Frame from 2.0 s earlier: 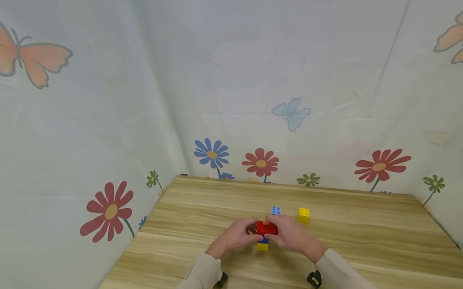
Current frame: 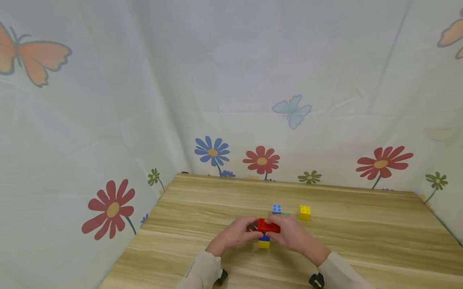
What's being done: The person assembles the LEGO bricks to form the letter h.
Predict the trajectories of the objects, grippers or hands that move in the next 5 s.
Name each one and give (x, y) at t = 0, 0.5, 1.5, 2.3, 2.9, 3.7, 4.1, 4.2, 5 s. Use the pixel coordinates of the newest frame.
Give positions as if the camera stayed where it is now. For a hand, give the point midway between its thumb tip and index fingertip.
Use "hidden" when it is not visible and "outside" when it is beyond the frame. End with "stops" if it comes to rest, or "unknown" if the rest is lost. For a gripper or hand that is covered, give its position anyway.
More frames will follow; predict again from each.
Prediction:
green LEGO stack: (286, 214) (286, 214) (286, 214) (286, 214) (286, 214) (286, 223) (286, 224) (286, 225) (283, 234)
right hand: (260, 228) (259, 227) (260, 228) (260, 228) (267, 225) (281, 219) (280, 218) (280, 218) (275, 227)

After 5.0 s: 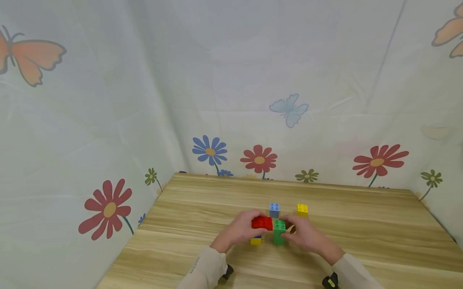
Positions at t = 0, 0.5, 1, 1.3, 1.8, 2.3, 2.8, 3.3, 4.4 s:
right hand: (273, 226) (270, 227) (270, 228) (270, 228) (270, 228) (269, 228) (269, 228) (271, 229) (294, 209)

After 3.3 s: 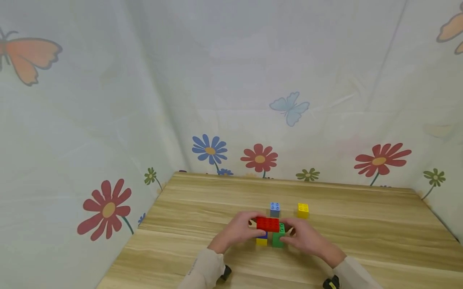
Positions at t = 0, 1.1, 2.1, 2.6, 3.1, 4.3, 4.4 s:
right hand: (272, 229) (294, 208) (297, 207) (296, 208) (296, 210) (289, 208) (288, 208)

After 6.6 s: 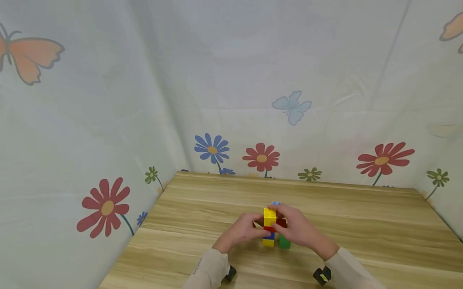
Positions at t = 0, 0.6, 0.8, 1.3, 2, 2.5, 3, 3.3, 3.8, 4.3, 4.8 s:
right hand: (263, 215) (263, 214) (263, 214) (263, 217) (262, 218) (262, 218) (262, 219) (262, 219) (263, 216) (273, 211) (275, 205)

